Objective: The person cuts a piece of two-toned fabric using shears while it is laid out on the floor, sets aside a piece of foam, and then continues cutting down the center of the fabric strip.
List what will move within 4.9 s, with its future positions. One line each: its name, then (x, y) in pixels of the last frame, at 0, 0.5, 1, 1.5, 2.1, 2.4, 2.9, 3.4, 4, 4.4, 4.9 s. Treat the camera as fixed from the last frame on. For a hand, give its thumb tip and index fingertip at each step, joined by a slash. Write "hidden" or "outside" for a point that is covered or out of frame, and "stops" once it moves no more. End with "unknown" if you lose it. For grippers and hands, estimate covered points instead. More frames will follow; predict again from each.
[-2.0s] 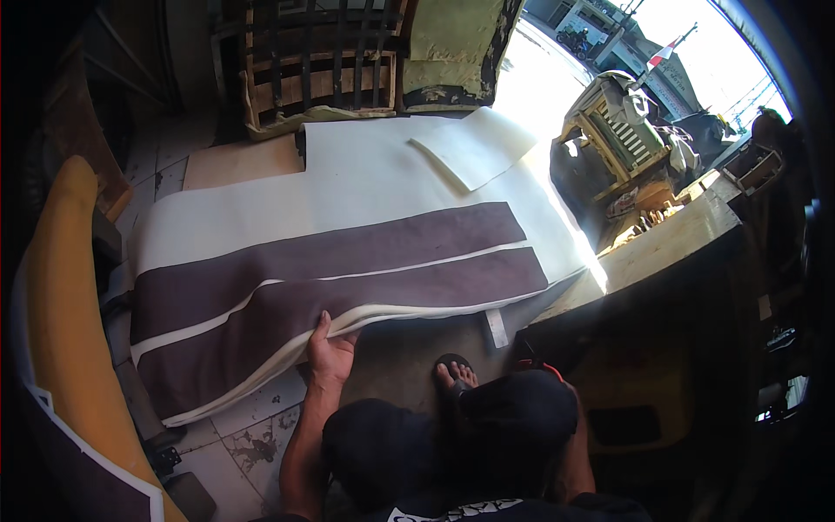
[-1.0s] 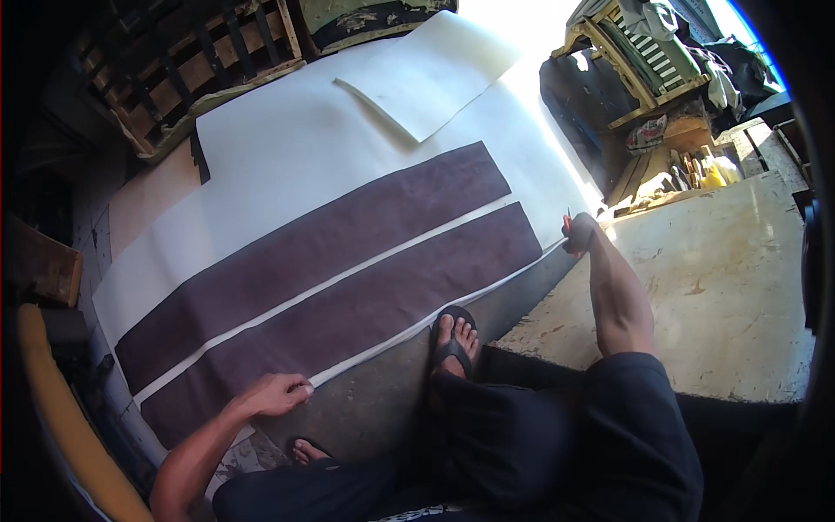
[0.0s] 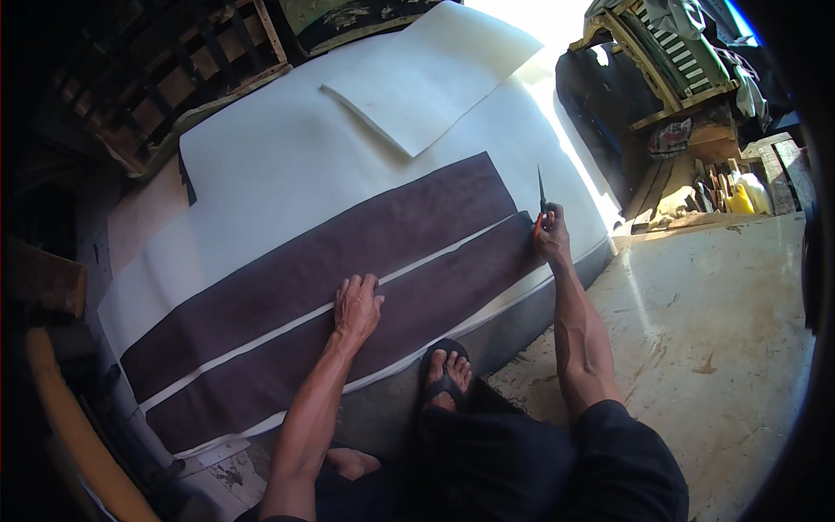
red-handled shears: (543, 213) (537, 223) (571, 258) (563, 263) stops
dark brown fabric strip: (359, 329) (352, 337) (345, 333) (338, 338) (337, 348) (328, 350) (325, 345) (329, 338) (329, 320) stops
left hand: (381, 299)/(374, 285) (375, 295)/(372, 292) (369, 296)/(367, 292) (367, 294)/(365, 293) (369, 338)/(363, 310) (368, 337)/(361, 308) (362, 315)/(352, 293) (357, 297)/(354, 294) (369, 306)/(360, 290) (351, 329)/(338, 304) (203, 382)/(188, 382)
right hand: (534, 223)/(544, 207) (535, 234)/(541, 220) (547, 252)/(560, 246) (518, 231)/(525, 226) (476, 254)/(497, 237) (479, 245)/(499, 229) (459, 257)/(464, 236) (431, 265)/(430, 254) (412, 289)/(409, 263) (403, 289)/(408, 258) unknown

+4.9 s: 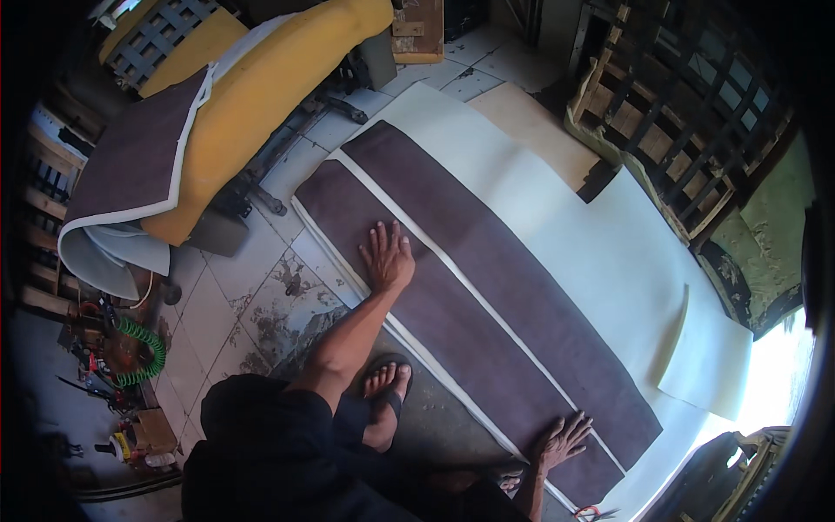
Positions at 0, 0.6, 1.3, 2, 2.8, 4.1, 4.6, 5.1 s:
red-handled shears: (594, 513) (594, 513) (594, 513) (594, 513) (592, 515) outside outside outside
dark brown fabric strip: (446, 320) (448, 348) (465, 382) stops
left hand: (407, 243)/(397, 223) (335, 178)/(329, 168) (369, 188)/(370, 168) (407, 219)/(408, 198) (434, 219)/(439, 199) (535, 481)/(557, 476) (554, 508)/(575, 506) (574, 510)/(586, 505)

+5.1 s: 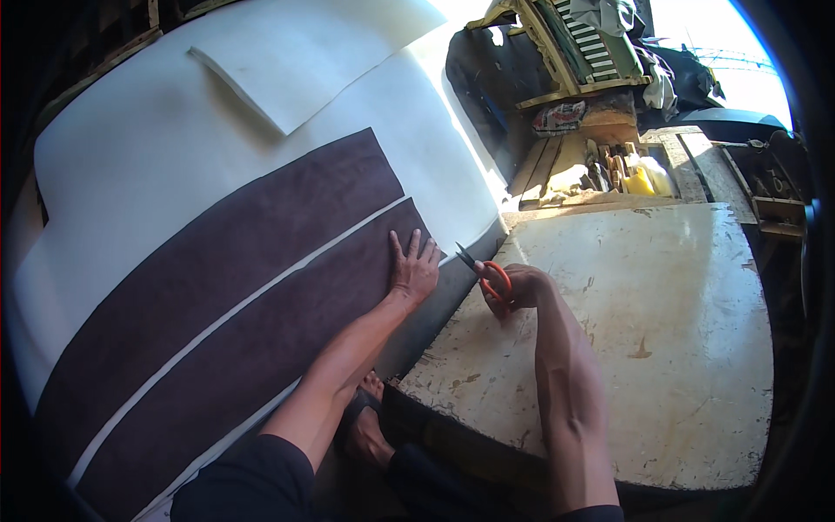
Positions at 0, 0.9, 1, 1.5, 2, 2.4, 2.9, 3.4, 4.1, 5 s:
red-handled shears: (484, 273) (473, 256) (469, 256) (456, 240) (443, 223) (430, 200) (416, 185) (400, 149) (402, 116) (383, 119)
left hand: (433, 265)/(435, 246) (438, 264)/(441, 244) (437, 263)/(442, 243) (434, 264)/(441, 241) (433, 271)/(439, 246) (370, 249)/(362, 216) (366, 251)/(362, 218) (318, 240)/(306, 207) (311, 248)/(301, 213) (309, 255)/(301, 220)
right hand: (479, 259)/(490, 288) (470, 261)/(479, 278) (466, 264)/(471, 271) (454, 241)/(449, 255) (437, 224)/(435, 228) (430, 201)/(425, 214) (411, 183)/(413, 200) (401, 153)/(403, 174) (411, 135)/(416, 121) (403, 138)/(401, 121)

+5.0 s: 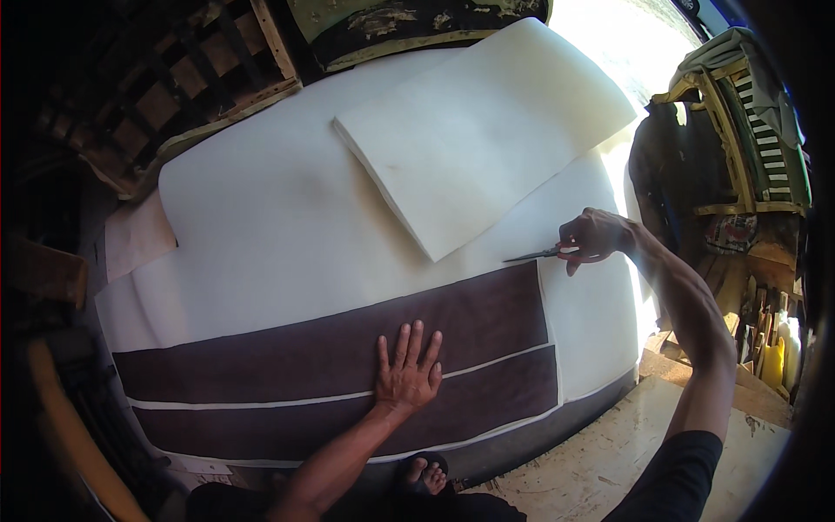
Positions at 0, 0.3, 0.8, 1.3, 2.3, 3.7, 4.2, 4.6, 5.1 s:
red-handled shears: (549, 253) (532, 260) (518, 264) (474, 278) (417, 286) (328, 305) (282, 314) (256, 322) (227, 325)
right hand: (566, 275)/(570, 247) (550, 283)/(550, 251) (531, 280)/(534, 257) (489, 298)/(499, 275) (419, 312)/(432, 284) (331, 328)/(339, 304) (283, 336)/(296, 313) (251, 342)/(272, 318) (224, 347)/(247, 324)

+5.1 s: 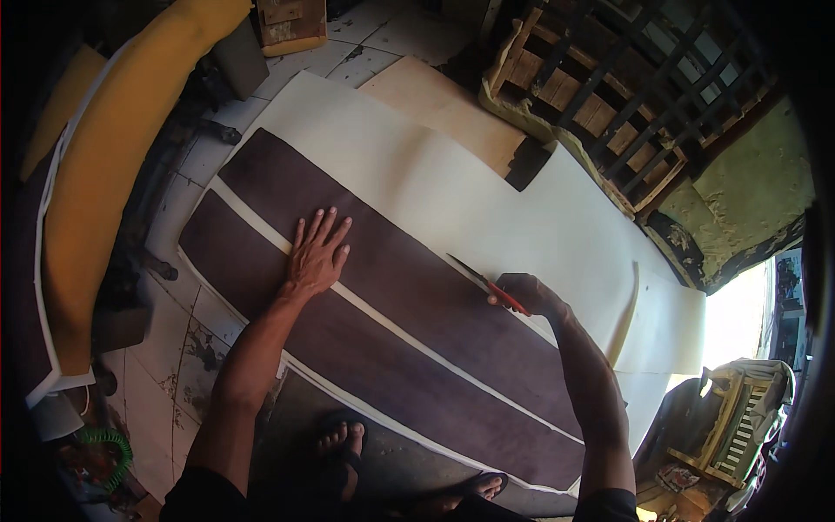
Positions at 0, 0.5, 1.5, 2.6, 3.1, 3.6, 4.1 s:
red-handled shears: (489, 284) (459, 261) (424, 236) (435, 239) (429, 239) (415, 227) (392, 216)
dark brown fabric strip: (402, 284) (402, 284) (402, 284) (375, 247) (369, 259) (358, 274) (358, 274)
left hand: (346, 249)/(350, 219) (310, 236)/(309, 209) (271, 199)/(249, 199) (238, 175)/(233, 178) (228, 177)/(220, 174) (274, 183)/(261, 170) (264, 176)/(253, 160)
right hand: (482, 298)/(493, 297) (457, 275)/(467, 272) (415, 245)/(438, 251) (432, 248)/(441, 251) (419, 248)/(439, 254) (407, 236)/(431, 247) (377, 217)/(410, 233)

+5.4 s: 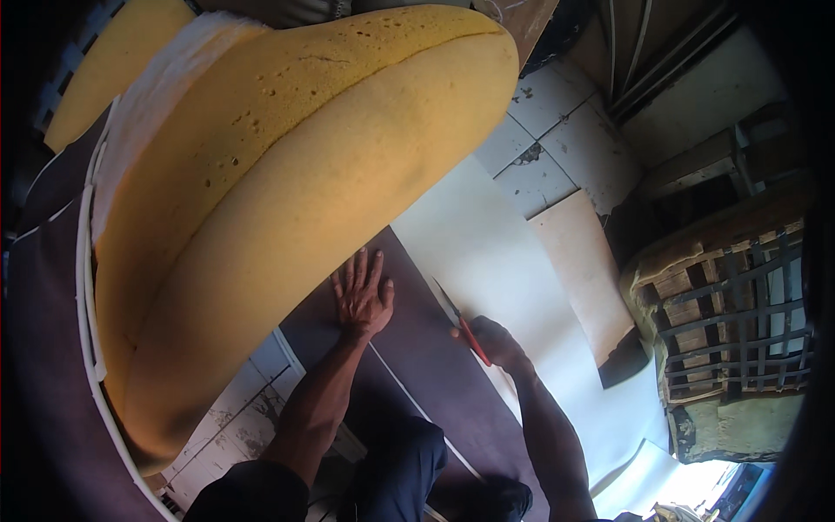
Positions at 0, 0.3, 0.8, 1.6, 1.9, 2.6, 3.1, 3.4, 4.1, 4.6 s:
red-handled shears: (465, 326) (451, 305) (435, 285) (405, 260) (406, 259) (512, 515) (504, 515) (504, 515) hidden hidden
large white foam sheet: (561, 372) (561, 372) (561, 372) (561, 372) (561, 372) (585, 413) (594, 417) (567, 416) (684, 439) hidden
small white foam piece: (639, 480) (639, 480) (639, 480) (639, 480) (639, 480) (639, 480) (639, 480) (652, 504) (711, 502) hidden
left hand: (387, 282)/(376, 252) (389, 284)/(378, 254) (390, 285)/(379, 258) (387, 286)/(378, 258) (379, 286)/(372, 256) (425, 229)/(400, 226) (496, 289)/(486, 289) (564, 395)/(558, 380) outside unknown
right hand: (448, 331)/(471, 335) (434, 308)/(458, 318) (414, 277)/(445, 297) (377, 243)/(396, 245) (397, 265)/(420, 269) (508, 519)/(515, 521) (597, 452)/(615, 460) (617, 506)/(621, 503) outside outside

